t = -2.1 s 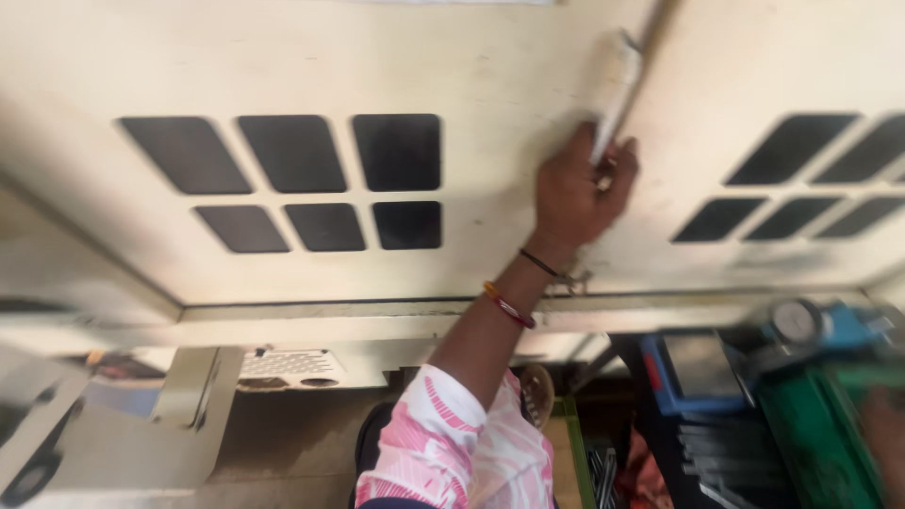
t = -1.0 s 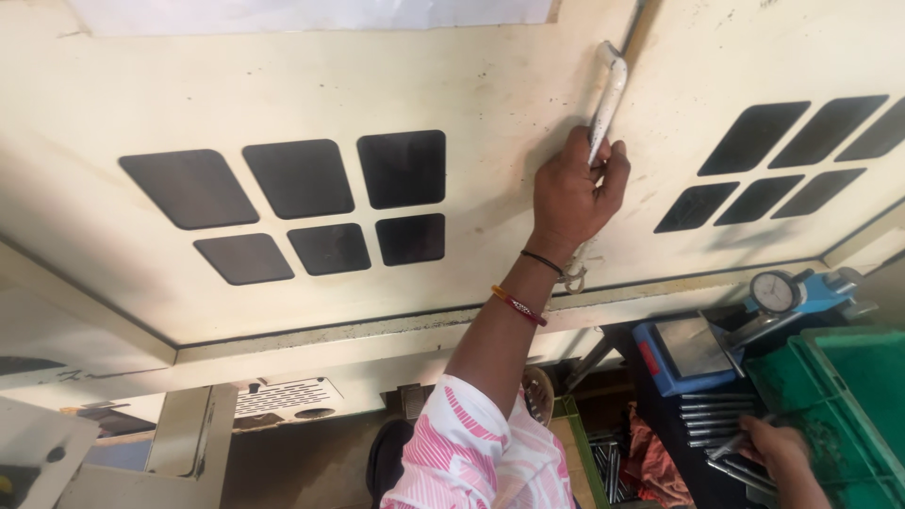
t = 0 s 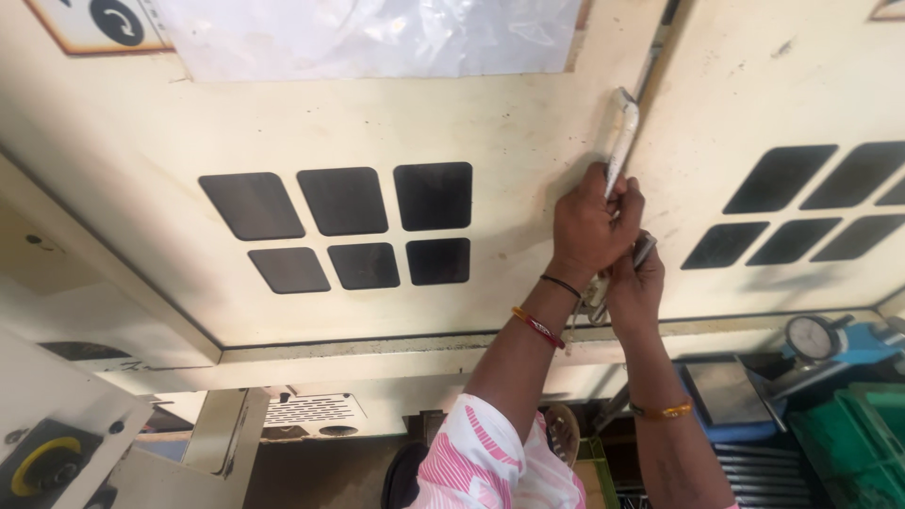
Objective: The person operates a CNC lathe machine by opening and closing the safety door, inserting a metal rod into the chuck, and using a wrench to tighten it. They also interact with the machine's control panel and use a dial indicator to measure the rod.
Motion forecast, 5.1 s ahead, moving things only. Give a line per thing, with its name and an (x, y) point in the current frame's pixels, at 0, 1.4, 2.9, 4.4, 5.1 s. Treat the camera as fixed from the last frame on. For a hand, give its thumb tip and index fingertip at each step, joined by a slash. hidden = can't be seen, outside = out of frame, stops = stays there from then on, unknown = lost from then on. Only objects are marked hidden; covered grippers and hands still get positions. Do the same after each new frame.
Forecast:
shiny metal rod: (641, 254) (621, 259) stops
right hand: (621, 244)/(610, 237) (600, 244)/(601, 238) stops

